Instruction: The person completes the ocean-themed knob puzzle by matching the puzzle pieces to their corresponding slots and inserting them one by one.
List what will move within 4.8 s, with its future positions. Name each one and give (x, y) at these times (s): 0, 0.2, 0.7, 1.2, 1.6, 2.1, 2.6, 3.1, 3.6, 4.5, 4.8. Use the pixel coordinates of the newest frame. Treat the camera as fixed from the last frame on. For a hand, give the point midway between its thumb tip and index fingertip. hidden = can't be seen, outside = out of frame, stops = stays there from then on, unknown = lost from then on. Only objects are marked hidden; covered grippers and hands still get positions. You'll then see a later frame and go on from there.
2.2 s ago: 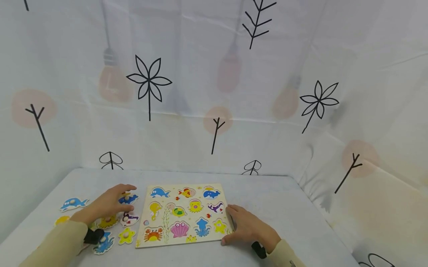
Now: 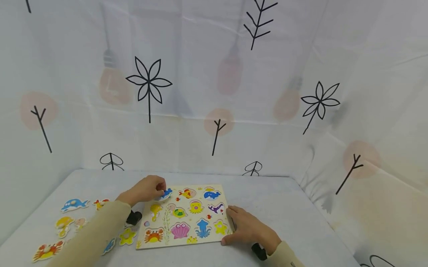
dark blue whale puzzle piece: (163, 194) (173, 196) (196, 195) (211, 196) stops
left hand: (169, 194) (179, 195) (203, 195) (215, 196) (220, 195) (221, 195) (221, 195) (209, 196) (181, 199) (127, 201) (117, 203)

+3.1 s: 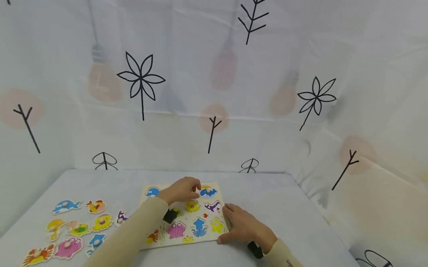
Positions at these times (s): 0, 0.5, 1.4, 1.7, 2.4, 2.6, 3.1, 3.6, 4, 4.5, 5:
orange and yellow fish puzzle piece: (96, 206) (96, 206) (96, 206) (96, 206) (97, 208) (96, 208) (105, 205) (127, 199) (145, 197) (166, 197) (179, 195)
left hand: (205, 194) (176, 198) (121, 201) (111, 204) (104, 210) (105, 210) (111, 206) (134, 199) (152, 197) (171, 197) (184, 195)

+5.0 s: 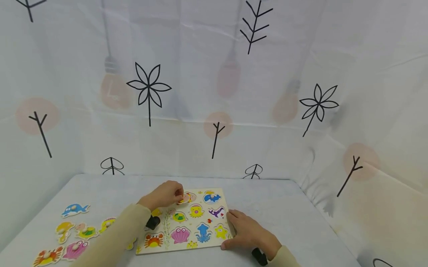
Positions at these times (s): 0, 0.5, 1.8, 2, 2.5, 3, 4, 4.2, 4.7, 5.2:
left hand: (188, 199) (196, 198) (192, 198) (184, 200) (155, 205) (130, 210) (89, 209) (86, 210) (81, 210) (86, 207)

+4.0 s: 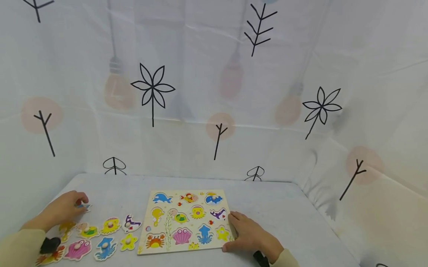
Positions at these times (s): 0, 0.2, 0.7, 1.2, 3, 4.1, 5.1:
light blue dolphin puzzle piece: (80, 206) (79, 207) (79, 208) (83, 206) (162, 198) stops
left hand: (92, 208) (88, 210) (84, 210) (89, 207) (166, 196) (169, 198) (147, 214)

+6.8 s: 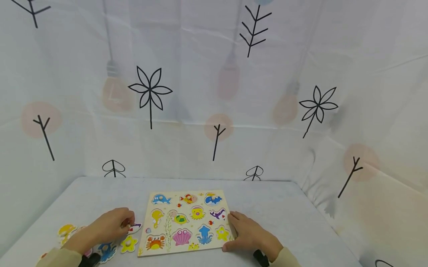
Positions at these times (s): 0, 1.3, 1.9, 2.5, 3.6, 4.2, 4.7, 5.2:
purple and white orca puzzle piece: (133, 225) (175, 214) (197, 214) (211, 217) (218, 214) stops
left hand: (137, 229) (179, 216) (202, 216) (216, 220) (223, 218) (224, 217) stops

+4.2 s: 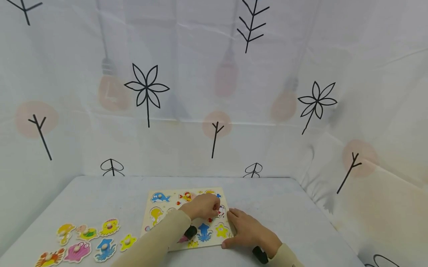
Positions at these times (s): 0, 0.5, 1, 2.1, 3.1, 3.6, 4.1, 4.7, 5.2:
left hand: (223, 215) (226, 214) (226, 215) (226, 215) (227, 215) (215, 216) (181, 221) (142, 227) (127, 226)

